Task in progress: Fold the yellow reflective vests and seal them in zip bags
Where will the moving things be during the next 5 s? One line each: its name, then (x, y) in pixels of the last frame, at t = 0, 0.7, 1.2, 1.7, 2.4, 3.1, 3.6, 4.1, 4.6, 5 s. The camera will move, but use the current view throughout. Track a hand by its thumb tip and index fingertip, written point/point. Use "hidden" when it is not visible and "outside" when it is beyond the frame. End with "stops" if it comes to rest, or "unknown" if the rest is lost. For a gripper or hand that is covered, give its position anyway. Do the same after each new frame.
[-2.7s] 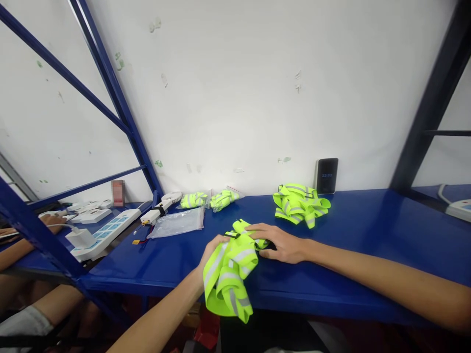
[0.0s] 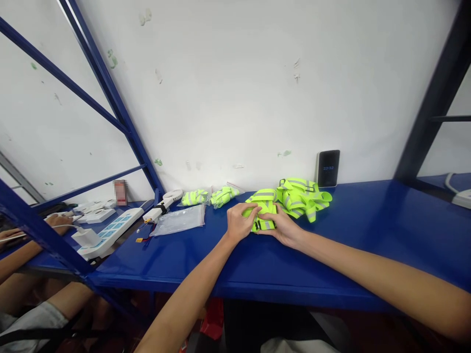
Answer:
yellow reflective vest: (262, 211) (258, 222) (254, 223) (259, 213) (252, 198) (252, 196) (249, 197) (249, 206) (253, 212) (256, 213)
left hand: (260, 208)/(259, 207) (264, 214)/(270, 203) (256, 203)/(262, 203) unknown
right hand: (260, 217)/(265, 205) (258, 225)/(256, 204) (253, 232)/(257, 212) (260, 208)/(263, 195) (257, 184)/(259, 181) (252, 188)/(263, 186) (250, 187)/(259, 187) unknown

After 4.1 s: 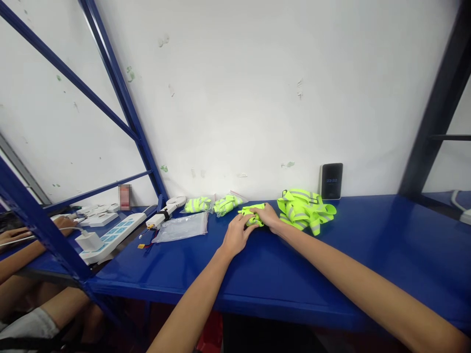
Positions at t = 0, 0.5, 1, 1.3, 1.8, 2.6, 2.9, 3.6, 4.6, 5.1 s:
yellow reflective vest: (253, 215) (257, 221) (259, 222) (257, 223) (257, 227) (260, 214) (262, 208) hidden (265, 217) (263, 218)
clear zip bag: (183, 227) (183, 227) (183, 227) (183, 227) (183, 227) (204, 211) (227, 210) (231, 211) (228, 222) (231, 225)
left hand: (256, 225)/(257, 218) (255, 218)/(256, 221) (256, 219)/(255, 217) (251, 217)/(247, 222) (245, 214)/(250, 205) (211, 213)/(212, 205) (244, 208)/(246, 197) (263, 229)/(252, 198) (272, 241)/(256, 201) (274, 241)/(258, 202)

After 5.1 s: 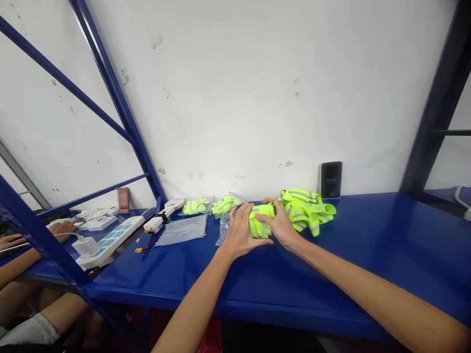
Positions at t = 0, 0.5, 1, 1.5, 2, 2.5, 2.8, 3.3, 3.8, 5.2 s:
yellow reflective vest: (261, 221) (259, 226) (256, 231) (249, 231) (238, 234) (236, 240) (239, 239) (227, 240) (238, 242) (236, 242)
clear zip bag: (227, 228) (228, 231) (228, 234) (235, 232) (237, 234) (237, 239) (239, 238) (231, 241) (239, 241) (239, 239)
left hand: (272, 244)/(255, 204) (259, 231)/(256, 209) (252, 229)/(260, 213) (249, 215)/(256, 211) (250, 216)/(258, 212) (259, 228)/(267, 219) (245, 216)/(258, 218) (258, 224)/(264, 216) (254, 224)/(251, 203) (252, 230)/(252, 228)
right hand: (258, 214)/(263, 203) (261, 214)/(256, 199) (256, 227)/(253, 225) (254, 228)/(250, 225) (250, 227)/(251, 225) (250, 234)/(248, 236) (251, 251)/(255, 242) (250, 231)/(251, 237) (256, 229)/(254, 224) (262, 236)/(259, 236)

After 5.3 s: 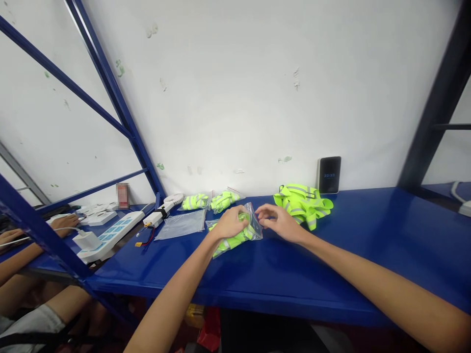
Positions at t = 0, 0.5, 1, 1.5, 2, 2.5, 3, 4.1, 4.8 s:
left hand: (246, 221)/(247, 219) (250, 214)/(245, 216) (246, 211)/(245, 216) (241, 206)/(240, 216) (243, 208)/(242, 219) (248, 210)/(246, 221) stops
right hand: (258, 226)/(255, 219) (253, 232)/(255, 229) (256, 234)/(255, 229) (257, 229)/(254, 225) (257, 233)/(258, 231) (254, 231)/(250, 226) (251, 222)/(250, 226) stops

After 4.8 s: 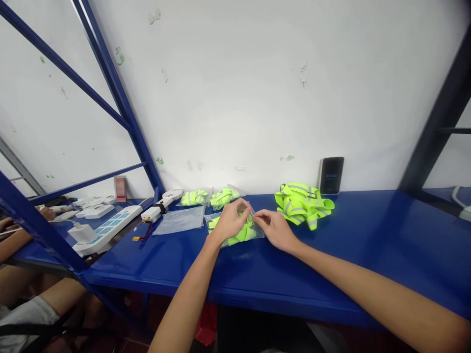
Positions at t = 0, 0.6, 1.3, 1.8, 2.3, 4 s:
yellow reflective vest: (233, 230) (237, 235) (235, 257) (235, 257) (236, 259) (240, 193)
clear zip bag: (235, 228) (238, 233) (233, 256) (235, 256) (235, 258) (241, 192)
left hand: (251, 209)/(253, 212) (252, 209)/(255, 210) (250, 220)/(249, 222) (248, 222)/(249, 224) (249, 223)/(248, 225) (270, 216)/(278, 209)
right hand: (255, 218)/(252, 222) (258, 213)/(258, 221) (253, 220)/(252, 223) (251, 222)/(252, 229) (252, 223)/(254, 229) (299, 218)/(288, 194)

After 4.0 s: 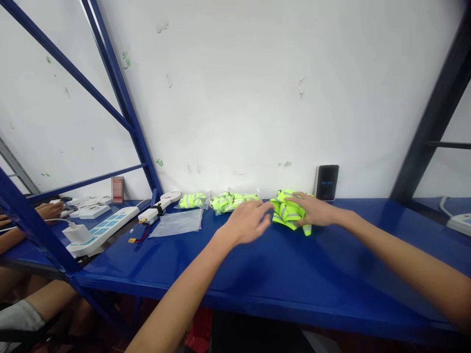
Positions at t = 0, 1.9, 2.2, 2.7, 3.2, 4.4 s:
yellow reflective vest: (291, 210) (231, 183) (221, 211) (245, 214) (247, 208) (275, 231)
left hand: (267, 221)/(275, 214) (220, 199)/(230, 205) (203, 200)/(215, 213) (237, 220)/(238, 212) (240, 198)/(241, 186) (217, 154)/(231, 159)
right hand: (296, 223)/(285, 200) (239, 164)/(236, 155) (248, 204)/(247, 201) (259, 194)/(256, 205) (262, 195)/(250, 187) (263, 177)/(249, 165)

